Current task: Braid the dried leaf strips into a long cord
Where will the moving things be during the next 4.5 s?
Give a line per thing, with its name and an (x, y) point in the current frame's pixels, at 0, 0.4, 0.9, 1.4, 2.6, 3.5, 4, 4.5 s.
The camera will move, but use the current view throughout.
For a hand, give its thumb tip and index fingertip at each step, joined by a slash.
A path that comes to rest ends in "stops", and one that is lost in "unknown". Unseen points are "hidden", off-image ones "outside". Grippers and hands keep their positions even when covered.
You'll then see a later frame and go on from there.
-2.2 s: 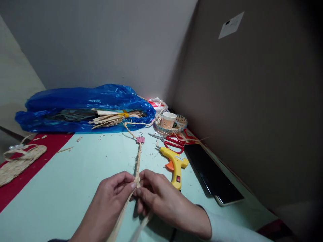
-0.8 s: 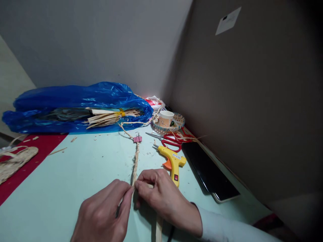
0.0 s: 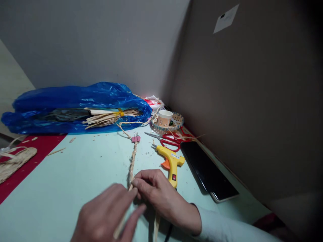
right hand: (132, 179)/(136, 195) (136, 180)/(136, 195) (147, 191)/(145, 197) (146, 211)/(131, 189) (129, 205)/(127, 191) (135, 181)/(135, 195) (136, 184)/(134, 198) (134, 181)/(135, 190)

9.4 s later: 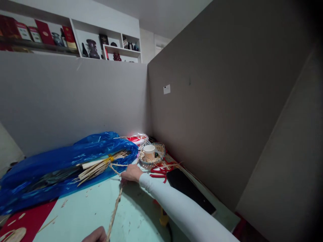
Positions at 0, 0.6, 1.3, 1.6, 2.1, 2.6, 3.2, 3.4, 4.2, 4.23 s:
braided leaf cord: hidden (114, 183) (123, 138) (117, 153) (118, 163) (120, 163) (116, 169) (115, 170) (113, 175) (114, 173)
pink binder clip: hidden (123, 167) (128, 134) (135, 157) (127, 175) (126, 175) (123, 185) (123, 187) stops

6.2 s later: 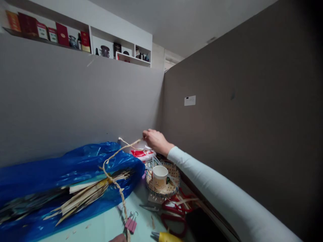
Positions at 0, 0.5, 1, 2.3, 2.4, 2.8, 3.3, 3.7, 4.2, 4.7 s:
braided leaf cord: (110, 177) (153, 164) (127, 169) (124, 169) (125, 168) (123, 169) (123, 169) (123, 169) (120, 170) (122, 166)
right hand: (143, 142)/(143, 137) (170, 102)/(160, 97) (146, 119)/(142, 117) (86, 196)/(86, 199) (80, 204)/(81, 204) (61, 219)/(63, 218) (55, 230)/(57, 228) (61, 218)/(64, 215) (52, 221)/(60, 216) (91, 189)/(91, 181)

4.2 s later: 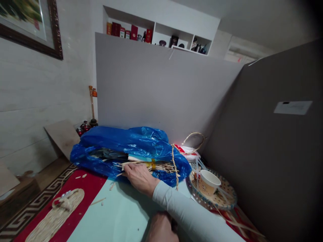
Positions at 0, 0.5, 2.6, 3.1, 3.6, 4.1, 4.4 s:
braided leaf cord: (173, 157) (173, 155) (205, 193) (201, 191) (196, 186) (183, 173) (183, 173)
left hand: (175, 230)/(183, 226) (171, 228)/(175, 226) unknown
right hand: (126, 171)/(129, 170) (146, 162)/(146, 156) outside outside outside (173, 172)/(170, 174) (153, 166)/(154, 162)

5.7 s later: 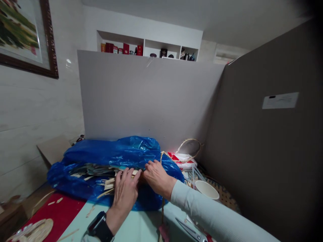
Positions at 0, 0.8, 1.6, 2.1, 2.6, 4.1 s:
wide dried leaf strip: (135, 173) (149, 151) outside outside outside outside
left hand: (134, 179)/(141, 170) (136, 178)/(137, 174) outside outside outside outside
right hand: (146, 178)/(147, 180) (165, 156)/(165, 160) outside outside outside outside

